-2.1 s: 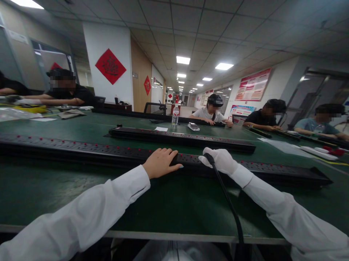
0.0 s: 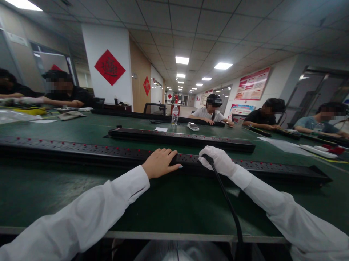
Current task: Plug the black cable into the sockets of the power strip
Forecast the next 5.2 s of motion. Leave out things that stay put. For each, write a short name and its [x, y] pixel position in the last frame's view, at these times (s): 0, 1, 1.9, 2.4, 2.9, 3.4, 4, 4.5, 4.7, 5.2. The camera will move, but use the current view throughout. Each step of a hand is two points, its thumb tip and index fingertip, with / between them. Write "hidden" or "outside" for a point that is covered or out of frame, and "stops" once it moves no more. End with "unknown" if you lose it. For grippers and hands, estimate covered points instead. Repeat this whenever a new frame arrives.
black power cable with plug: [209, 159] [210, 159] [210, 158] [212, 157] [224, 158] [226, 159] [233, 126] [214, 155] [212, 154] [209, 155]
right hand: [203, 158]/[201, 157] [203, 158]/[201, 157] [203, 160]/[203, 157] [206, 160]/[205, 156] [217, 158]/[216, 157] [222, 155]/[220, 155] [221, 123]/[220, 126] [206, 151]/[206, 153] [205, 150]/[205, 151] [207, 148]/[207, 150]

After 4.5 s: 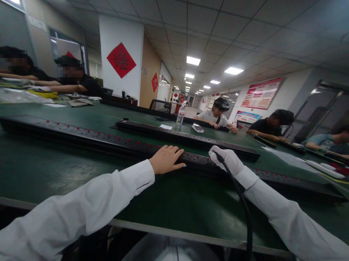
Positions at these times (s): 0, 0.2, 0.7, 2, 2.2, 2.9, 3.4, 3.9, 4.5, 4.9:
right hand: [212, 153]/[212, 156] [212, 153]/[211, 153] [214, 151]/[213, 153] [210, 157]/[212, 158] [208, 158]/[212, 159] [208, 159]/[211, 158] stops

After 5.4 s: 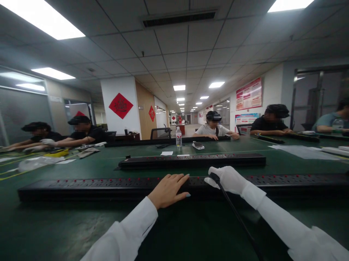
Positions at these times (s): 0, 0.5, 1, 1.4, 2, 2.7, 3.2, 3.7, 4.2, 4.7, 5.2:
left hand: [190, 196]/[191, 177] [199, 191]/[193, 175] [206, 189]/[195, 181] [215, 191]/[202, 181] [218, 193]/[207, 182] [221, 193]/[209, 186] [221, 193]/[209, 185] [219, 193]/[209, 185] [219, 192]/[211, 185] [217, 187]/[211, 185] [217, 191]/[211, 185]
right hand: [209, 179]/[213, 178] [208, 177]/[214, 178] [208, 177]/[214, 179] [208, 178]/[214, 179] [210, 180]/[213, 180] [211, 184]/[213, 181] [209, 185]/[212, 181] [210, 186]/[212, 181] stops

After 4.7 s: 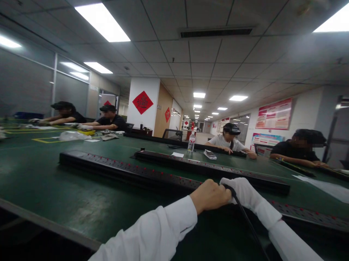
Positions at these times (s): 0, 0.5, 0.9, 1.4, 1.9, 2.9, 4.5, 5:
black power cable with plug: [232, 191] [231, 191] [229, 189] [232, 190] [227, 176] [217, 187] [218, 187] [233, 191]
left hand: [232, 198]/[224, 194] [231, 202]/[225, 194] [226, 202]/[219, 182] [211, 200]/[200, 186] [201, 193]/[192, 184] [200, 194]/[193, 183] unknown
right hand: [223, 197]/[224, 189] [223, 197]/[224, 188] [221, 189]/[224, 186] [226, 181]/[229, 184] [217, 171]/[220, 173] [209, 183]/[215, 183] [210, 186]/[216, 187] [225, 190]/[229, 191]

